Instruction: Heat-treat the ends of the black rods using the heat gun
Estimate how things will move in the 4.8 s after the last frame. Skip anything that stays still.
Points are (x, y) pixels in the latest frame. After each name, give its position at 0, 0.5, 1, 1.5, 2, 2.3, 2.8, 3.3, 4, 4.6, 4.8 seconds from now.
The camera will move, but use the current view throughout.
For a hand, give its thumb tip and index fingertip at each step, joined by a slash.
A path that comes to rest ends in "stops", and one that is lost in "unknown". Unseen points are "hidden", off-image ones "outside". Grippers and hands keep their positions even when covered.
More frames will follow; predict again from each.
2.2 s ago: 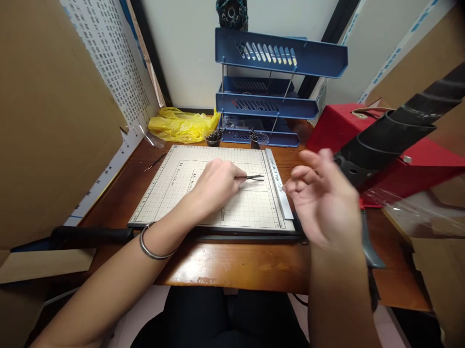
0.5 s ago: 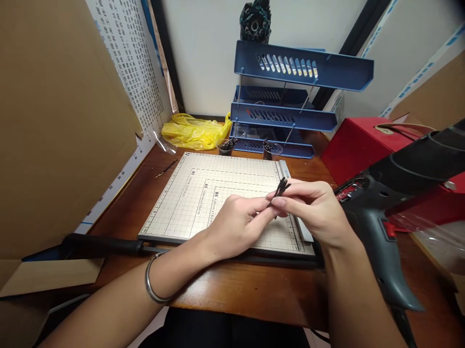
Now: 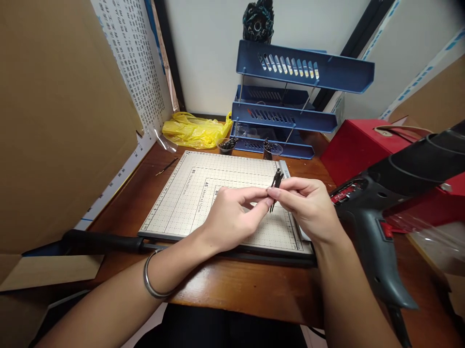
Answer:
bunch of thin black rods: (275, 190) (265, 187) (272, 190) (278, 199) (275, 193) (275, 193) (275, 191) (266, 181) (264, 178) (266, 180) (268, 180)
left hand: (274, 201)/(284, 197) (273, 194)/(279, 194) (275, 200)/(280, 198) (282, 210)/(285, 210) (282, 205)/(282, 205) (281, 203)/(283, 203) (282, 201)/(283, 201) (278, 189)/(275, 193) (274, 183)/(272, 189) (273, 186)/(274, 191) (276, 191)/(275, 192)
right hand: (265, 197)/(272, 198) (261, 188)/(264, 197) (279, 192)/(278, 199) (290, 202)/(300, 216) (284, 196)/(286, 205) (284, 193)/(288, 202) (285, 185)/(275, 184) (270, 183)/(251, 153) (272, 175)/(256, 137) (271, 174)/(254, 139) (274, 177)/(256, 158)

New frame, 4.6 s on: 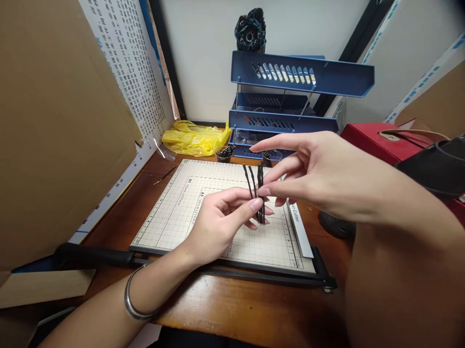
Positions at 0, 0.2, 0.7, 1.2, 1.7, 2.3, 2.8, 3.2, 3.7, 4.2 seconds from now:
bunch of thin black rods: (259, 193) (260, 194) (262, 196) (263, 195) (264, 200) stops
left hand: (266, 201)/(268, 205) (269, 207)/(268, 207) (271, 208)/(277, 202) (269, 206)/(272, 205) (273, 215)/(274, 213) (273, 215)/(275, 216) (272, 213)/(277, 208) stops
right hand: (263, 188)/(246, 149) (265, 191)/(247, 170) (275, 195)/(266, 200) (272, 193)/(270, 197) (273, 177)/(273, 186) (270, 176)/(274, 189) (272, 187)/(275, 197) (269, 195)/(271, 203) (279, 205)/(271, 202) (277, 203)/(273, 204)

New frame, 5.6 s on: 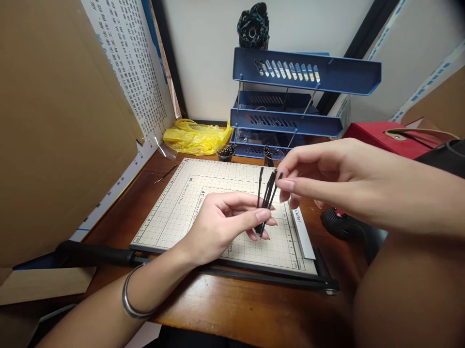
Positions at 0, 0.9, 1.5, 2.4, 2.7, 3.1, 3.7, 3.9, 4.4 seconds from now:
left hand: (276, 214)/(275, 211) (281, 224)/(279, 223) (279, 216)/(279, 215) (278, 217)/(280, 215) (279, 219)/(282, 220) (278, 217)/(280, 220) (281, 220)/(278, 223) (278, 219)/(278, 221) (274, 210)/(271, 213)
right hand: (279, 194)/(279, 197) (282, 200)/(279, 201) (277, 195)/(279, 201) (286, 214)/(277, 207) (289, 218)/(279, 208) (297, 201)/(288, 196) (288, 200)/(284, 196) (286, 205)/(281, 196) (275, 196)/(275, 201)

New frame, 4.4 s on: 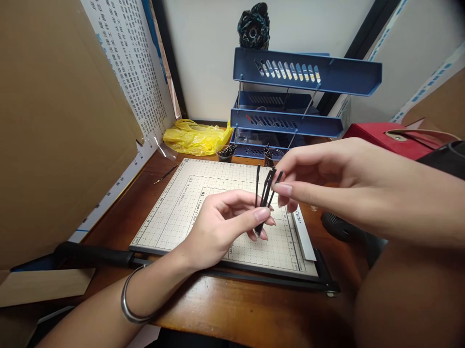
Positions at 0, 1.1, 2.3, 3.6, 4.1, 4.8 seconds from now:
bunch of thin black rods: (264, 201) (266, 203) (270, 207) (274, 212) (266, 202) (255, 189)
single thin black rod: hidden hidden (268, 204) (288, 149) (271, 157) hidden
left hand: (275, 212)/(271, 214) (285, 233)/(270, 214) (284, 229)/(273, 221) (291, 238)/(272, 226) (286, 223)/(266, 214) (274, 206)/(260, 200)
right hand: (276, 197)/(276, 202) (275, 204)/(261, 189) (267, 178)/(270, 192) (297, 142)/(293, 144) (272, 159)/(271, 157) (275, 190)/(266, 185)

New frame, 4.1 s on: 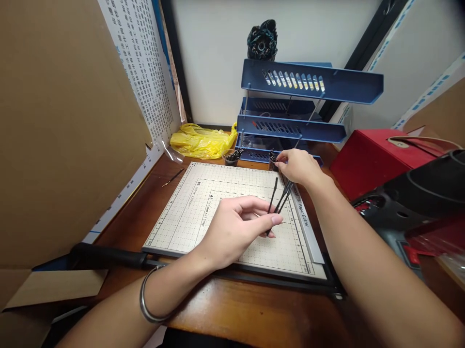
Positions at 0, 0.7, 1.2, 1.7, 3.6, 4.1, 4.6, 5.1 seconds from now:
bunch of thin black rods: (277, 205) (266, 193) (270, 196) (276, 199) (274, 201) stops
left hand: (298, 225)/(277, 216) (286, 209)/(272, 203) (283, 207)/(280, 204) (284, 212)/(281, 210) (285, 212)/(279, 211) (283, 211)/(278, 212) (284, 212)/(278, 211) (288, 217)/(281, 213)
right hand: (277, 163)/(276, 161) (286, 194)/(277, 189) (280, 188)/(277, 189) (305, 190)/(298, 193) unknown

